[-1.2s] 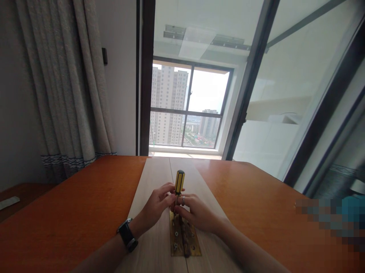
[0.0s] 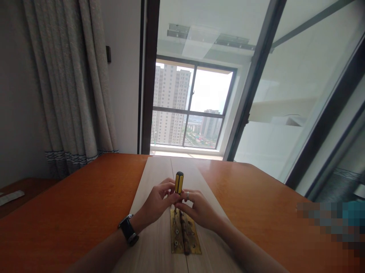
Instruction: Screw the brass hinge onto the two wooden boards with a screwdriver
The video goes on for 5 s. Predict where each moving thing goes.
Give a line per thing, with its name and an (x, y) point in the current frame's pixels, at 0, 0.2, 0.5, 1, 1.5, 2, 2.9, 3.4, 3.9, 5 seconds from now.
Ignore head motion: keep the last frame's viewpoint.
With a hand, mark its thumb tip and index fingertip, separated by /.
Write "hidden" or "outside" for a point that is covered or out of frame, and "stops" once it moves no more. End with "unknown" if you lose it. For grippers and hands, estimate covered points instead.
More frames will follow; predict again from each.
left hand: (182, 196)/(183, 198) (181, 199)/(178, 196) (177, 190)/(181, 193) (180, 194)/(178, 195) (182, 197)/(176, 196) (180, 195)/(179, 198) (183, 200)/(176, 199) (179, 194)/(177, 198) (175, 194)/(181, 192) (177, 194)/(179, 196)

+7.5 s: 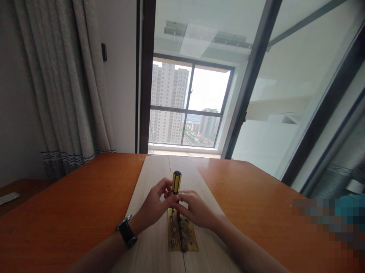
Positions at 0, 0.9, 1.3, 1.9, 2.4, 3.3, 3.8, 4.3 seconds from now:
left hand: (178, 196)/(174, 192) (180, 199)/(177, 198) (174, 192)/(182, 196) (176, 193)/(178, 197) (177, 194)/(176, 194) (176, 193)/(176, 192) (175, 193)/(176, 191) (173, 189)/(180, 195)

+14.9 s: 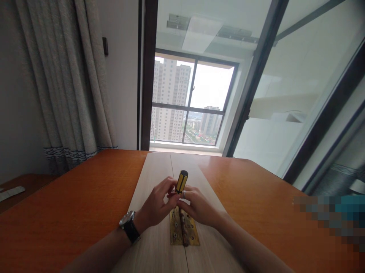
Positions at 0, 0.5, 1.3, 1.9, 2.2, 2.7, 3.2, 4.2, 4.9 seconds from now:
right hand: (173, 204)/(170, 205) (174, 203)/(173, 207) (174, 204)/(173, 206) (173, 204)/(172, 203) (172, 202)/(174, 204) (173, 204)/(173, 207) (174, 203)/(172, 207) (174, 201)/(174, 206) (174, 202)/(177, 209)

